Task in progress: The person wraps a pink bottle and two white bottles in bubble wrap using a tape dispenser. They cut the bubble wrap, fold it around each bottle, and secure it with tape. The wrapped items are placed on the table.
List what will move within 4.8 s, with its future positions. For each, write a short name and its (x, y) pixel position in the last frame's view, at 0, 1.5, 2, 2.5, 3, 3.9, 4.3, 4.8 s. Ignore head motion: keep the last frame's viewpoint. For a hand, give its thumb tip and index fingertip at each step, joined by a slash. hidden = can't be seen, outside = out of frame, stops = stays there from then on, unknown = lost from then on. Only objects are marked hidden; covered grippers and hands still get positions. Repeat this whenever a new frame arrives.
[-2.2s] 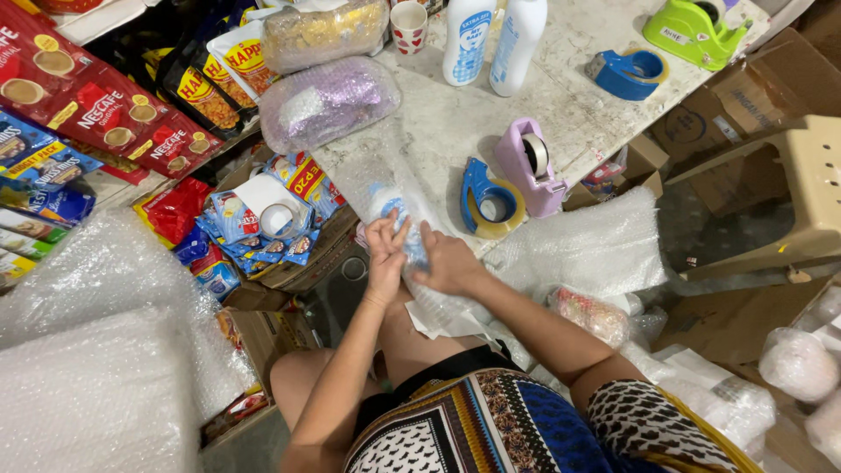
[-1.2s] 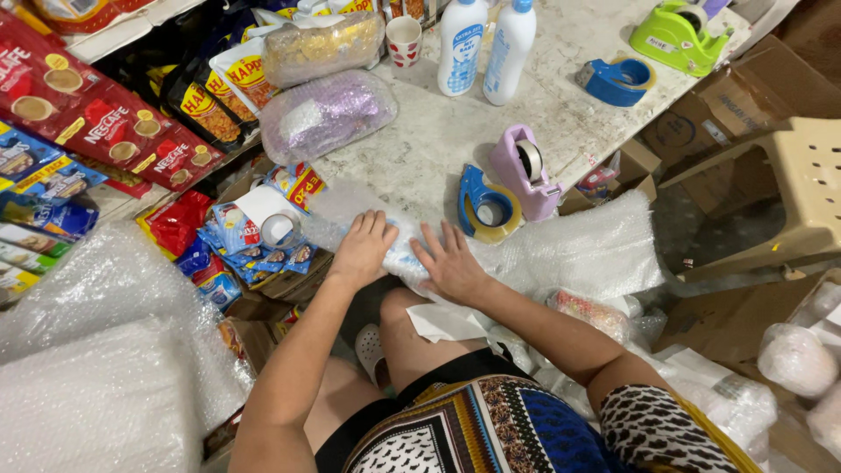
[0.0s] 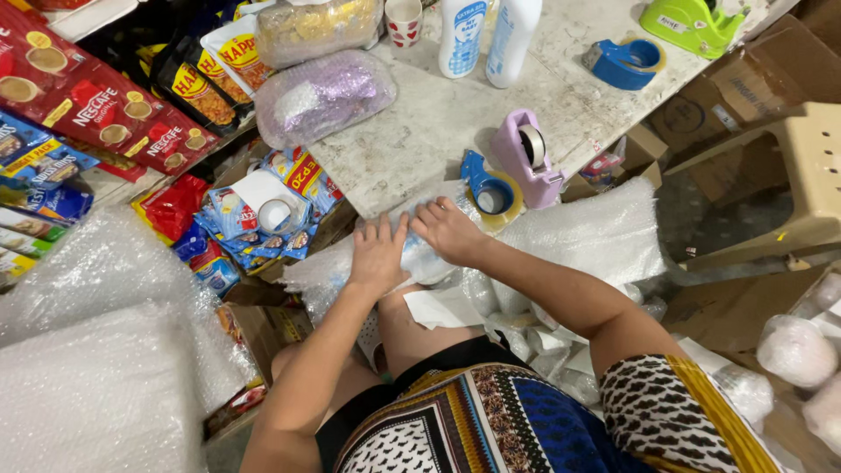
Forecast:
pair of white bottles in bubble wrap: (390, 255) (394, 233) (397, 222) (397, 219) (391, 213) (382, 210) stops
left hand: (409, 276)/(402, 214) (407, 263)/(396, 204) (412, 249)/(394, 183) (403, 245)/(398, 181) (400, 235)/(398, 172) (374, 196)/(376, 173) (378, 198)/(378, 174) (372, 243)/(384, 189)
right hand: (429, 234)/(419, 219) (443, 237)/(408, 189) (441, 240)/(437, 242) (443, 231)/(464, 201) (447, 205)/(466, 203) (397, 232)/(385, 196) (378, 223)/(378, 189) (470, 189)/(475, 176)

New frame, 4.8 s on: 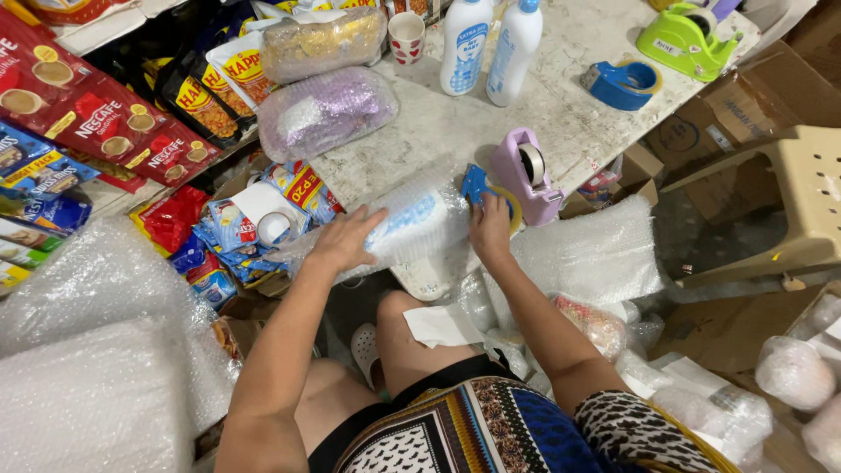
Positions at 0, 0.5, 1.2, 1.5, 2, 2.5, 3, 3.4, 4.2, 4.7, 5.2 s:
pair of white bottles in bubble wrap: (384, 230) (386, 234) (389, 235) (382, 238) (387, 227) (397, 230) (390, 254) (401, 229) (405, 236) stops
blue handheld tape dispenser with wide clear tape: (490, 198) (492, 203) (465, 142) (431, 219) (451, 277) (508, 263) (413, 224) (409, 255) (505, 222) stops
left hand: (372, 264)/(385, 210) (377, 268)/(392, 228) (387, 267)/(392, 230) (385, 260)/(390, 225) (386, 250)/(376, 201) (390, 256)/(354, 218) (399, 278)/(375, 239) (387, 268)/(345, 239) (400, 251)/(365, 215) (396, 240)/(374, 223) (411, 233)/(400, 204)
right hand: (470, 210)/(475, 198) (502, 174)/(497, 185) (501, 128)/(473, 138) (450, 200)/(438, 207) (456, 283)/(461, 270) (511, 254)/(507, 256) (438, 193)/(425, 198) (433, 242)/(419, 242) (477, 251)/(497, 239) (409, 229)/(410, 207) (435, 232)/(426, 213)

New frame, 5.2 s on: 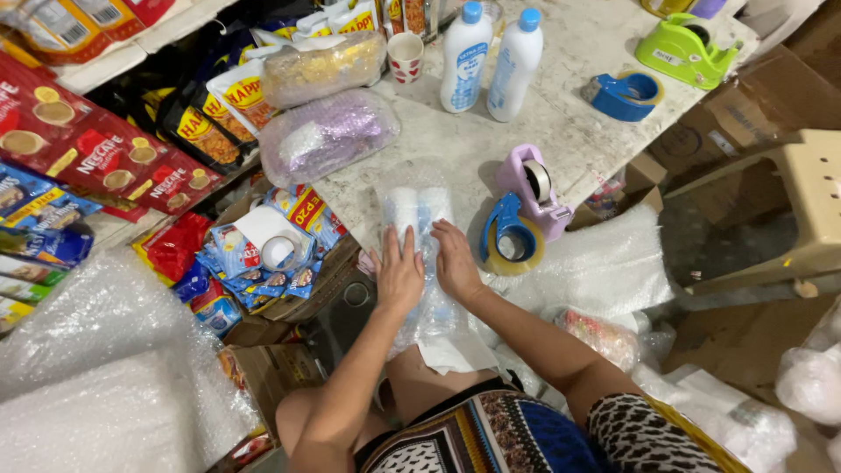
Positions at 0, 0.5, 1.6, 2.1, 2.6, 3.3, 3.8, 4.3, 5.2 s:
pair of white bottles in bubble wrap: (418, 260) (425, 262) (430, 274) (433, 281) (437, 282) (438, 287) (437, 284) (440, 285) (425, 301)
blue handheld tape dispenser with wide clear tape: (511, 238) (511, 238) (511, 238) (511, 238) (511, 238) (511, 238) (511, 238) (509, 237) (500, 272)
left hand: (420, 256)/(407, 227) (411, 246)/(393, 243) (435, 311)/(385, 250) (460, 295)/(422, 240) (450, 283)/(434, 245) (468, 305)/(465, 258) (465, 305)/(463, 265) (473, 310)/(468, 274) (476, 311)/(469, 286)
right hand: (444, 255)/(435, 236) (441, 245)/(449, 229) (449, 310)/(454, 219) (442, 278)/(436, 253) (466, 276)/(460, 256) (480, 274)/(472, 257) (487, 251)/(490, 248) (511, 220)/(511, 220) (520, 217)/(502, 243)

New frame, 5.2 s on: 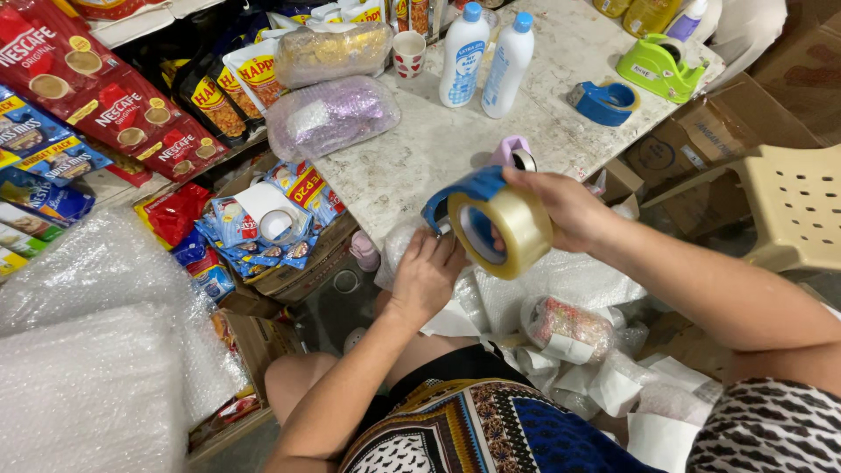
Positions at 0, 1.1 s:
pair of white bottles in bubble wrap: (420, 252) (428, 225)
blue handheld tape dispenser with wide clear tape: (491, 221) (537, 264)
left hand: (466, 265)/(462, 241) (427, 225)/(427, 207)
right hand: (513, 172)/(495, 198) (533, 266)/(533, 266)

